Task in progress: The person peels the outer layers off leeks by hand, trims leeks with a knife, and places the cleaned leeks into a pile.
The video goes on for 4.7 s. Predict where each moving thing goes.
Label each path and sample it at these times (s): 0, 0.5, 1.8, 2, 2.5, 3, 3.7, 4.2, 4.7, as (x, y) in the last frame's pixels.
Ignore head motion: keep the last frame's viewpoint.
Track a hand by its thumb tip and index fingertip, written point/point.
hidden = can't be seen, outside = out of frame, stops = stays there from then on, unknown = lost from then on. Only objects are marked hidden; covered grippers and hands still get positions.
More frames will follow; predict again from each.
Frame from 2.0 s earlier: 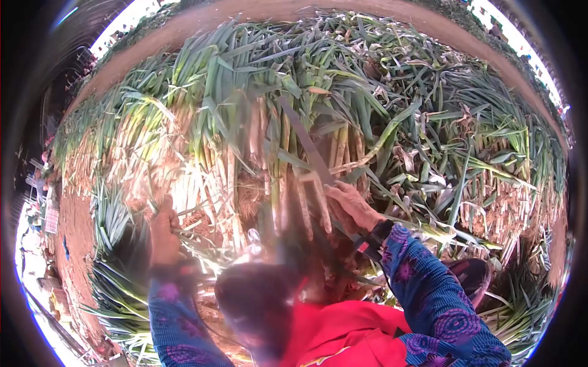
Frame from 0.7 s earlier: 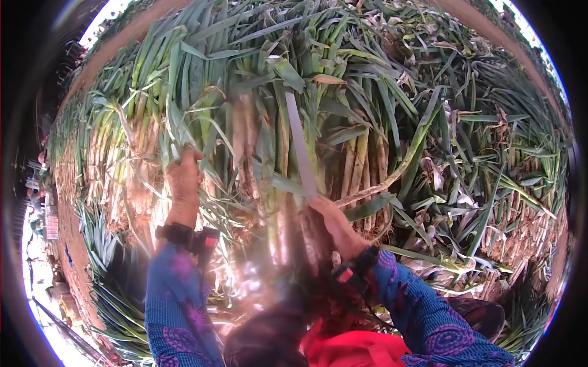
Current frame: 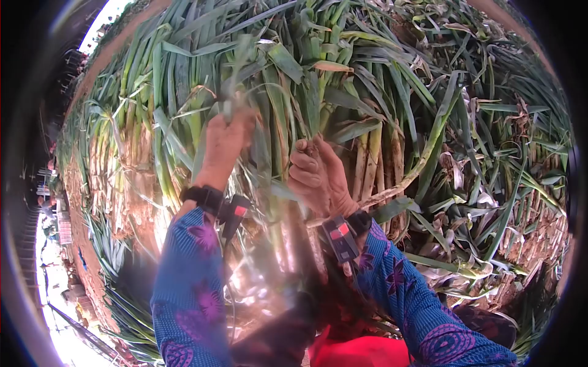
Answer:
long-bladed knife: (302, 127) (321, 120) (363, 202) (353, 196) (484, 250) (485, 363) outside (293, 324) (287, 323)
bunch of limp leek leaves: (234, 103) (252, 63) (313, 149) (305, 145) (211, 147) hidden (140, 313) (210, 275) (218, 271)
left hand: (244, 107)/(252, 116) (259, 64)/(256, 63) (307, 153)/(311, 145) (302, 156)/(307, 148) (228, 153)/(238, 148) unknown
right hand: (320, 137)/(307, 146) (334, 135)/(323, 141) (389, 238)/(385, 254) (381, 225)/(381, 237) (489, 278)/(481, 290) (484, 364)/outside outside outside (316, 365)/(318, 359)

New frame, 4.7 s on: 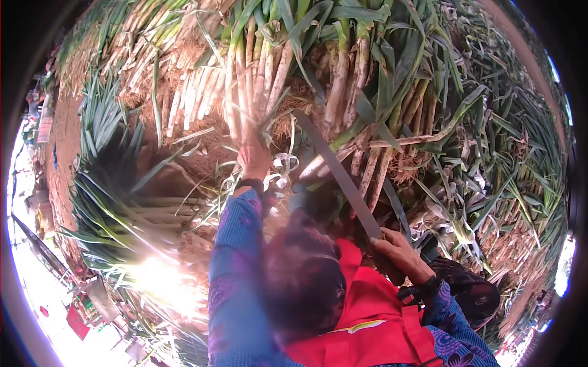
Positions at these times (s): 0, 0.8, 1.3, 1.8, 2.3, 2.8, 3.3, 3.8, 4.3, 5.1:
long-bladed knife: (349, 188) (320, 194) (310, 186) (307, 186) (316, 198) (348, 107) (328, 47) (321, 23) (332, 30) (349, 39)
bunch of limp leek leaves: (257, 136) (250, 147) (247, 147) (250, 142) (157, 177) (99, 142) (198, 58) (262, 6) outside outside
left hand: (261, 136)/(257, 129) (255, 149)/(249, 153) (259, 150)/(252, 151) (260, 145)/(260, 148) (154, 171)/(159, 166) (90, 143)/(101, 149) (216, 51)/(207, 52) (271, 3)/(272, 12) outside outside
right hand: (375, 241)/(368, 243) (361, 238)/(369, 236) (344, 228)/(353, 222) (332, 221)/(343, 218) (363, 253)/(364, 245) (374, 178)/(367, 180) (338, 84)/(333, 98) (327, 40)/(318, 52) (341, 47)/(330, 61) (379, 75)/(372, 83)

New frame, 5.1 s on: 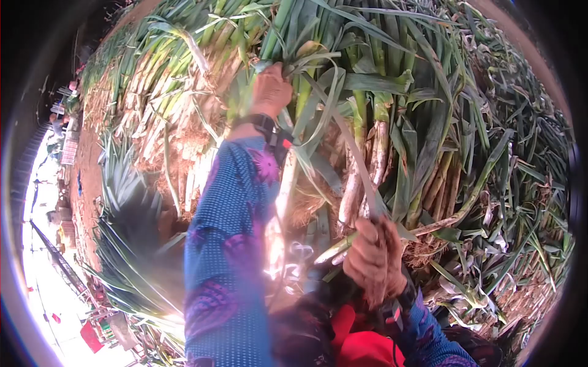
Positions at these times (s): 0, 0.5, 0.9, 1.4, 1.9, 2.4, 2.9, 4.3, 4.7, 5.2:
long-bladed knife: (358, 165) (336, 181) (325, 174) (326, 159) (415, 130) (464, 264) hidden hidden (442, 366) (442, 366)
bunch of limp leek leaves: (287, 70) (281, 65) (280, 64) (279, 68) (263, 77) (162, 199) outside hidden hidden hidden
left hand: (287, 77)/(282, 69) (285, 73)/(274, 72) (286, 74)/(274, 71) (287, 81)/(275, 73) (268, 88)/(267, 86) (172, 195)/(175, 184) unknown
right hand: (389, 216)/(377, 237) (363, 240)/(352, 263) (347, 223)/(341, 247) (345, 202)/(338, 222) (427, 192)/(414, 216) (464, 313)/(449, 325) unknown

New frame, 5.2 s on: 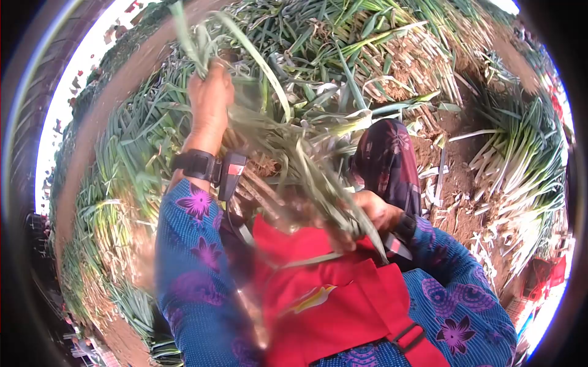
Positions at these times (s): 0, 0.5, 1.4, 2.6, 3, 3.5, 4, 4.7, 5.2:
bunch of limp leek leaves: (280, 142) (308, 138) (326, 136) (565, 229) hidden hidden hidden hidden hidden
left hand: (221, 62)/(226, 70) (286, 159)/(295, 147) (285, 134)/(293, 129) (445, 162)/(432, 148) (453, 156)/(440, 146) (349, 151)/(349, 145) (145, 215)/(150, 206) (152, 197)/(155, 191) (165, 187)/(170, 184)
right hand: (340, 200)/(313, 213) (339, 88)/(341, 81) (341, 176)/(328, 158) unknown

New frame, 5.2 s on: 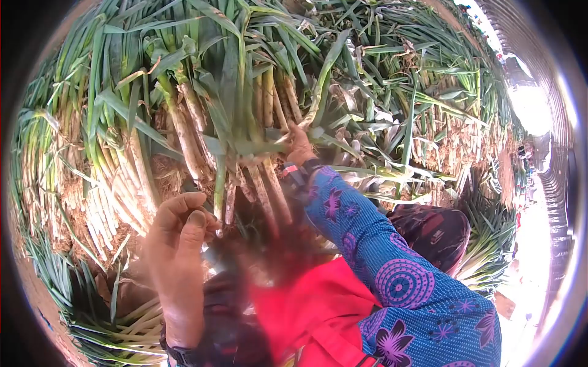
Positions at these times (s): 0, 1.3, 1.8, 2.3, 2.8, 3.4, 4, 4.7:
long curved leek: (305, 122) (350, 275) (502, 244) (487, 212) (491, 218) (482, 215) (457, 195) (477, 199)
left hand: (195, 212)/(201, 201) outside/(287, 353) (315, 316)/(307, 289) (443, 205)/(450, 188) (452, 212)/(455, 206) (451, 213)/(452, 213) (264, 236)/(264, 238) (434, 198)/(443, 195)
right hand: (291, 122)/(282, 129) (320, 168)/(306, 174) (522, 143)/(509, 124) (500, 165)/(485, 152) (501, 169)/(492, 165) (486, 159)/(477, 160) (496, 156)/(487, 153) (485, 157)/(476, 157)

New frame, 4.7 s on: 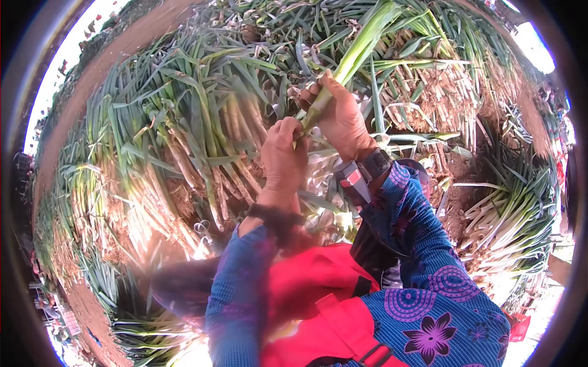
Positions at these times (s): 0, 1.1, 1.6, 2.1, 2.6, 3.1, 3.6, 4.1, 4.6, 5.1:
long curved leek: (312, 115) (349, 102) (335, 109) (313, 115) (309, 117) (316, 119) (321, 119) (313, 111) (297, 111) (306, 113)
left hand: (304, 138)/(299, 131) (207, 248)/(210, 231) (311, 144)/(307, 122) (309, 130)/(305, 123) (306, 130)/(306, 124) (308, 132)/(307, 126) (267, 143)/(272, 142) (309, 135)/(303, 117) (295, 130)/(287, 117) (300, 132)/(296, 122)
right hand: (330, 73)/(323, 81) (432, 63)/(421, 65) (364, 54)/(335, 61) (314, 82)/(298, 90) (305, 93)/(297, 98) (335, 72)/(324, 84) (354, 66)/(344, 78) (333, 71)/(325, 78) (321, 76)/(300, 78) (313, 73)/(307, 85)

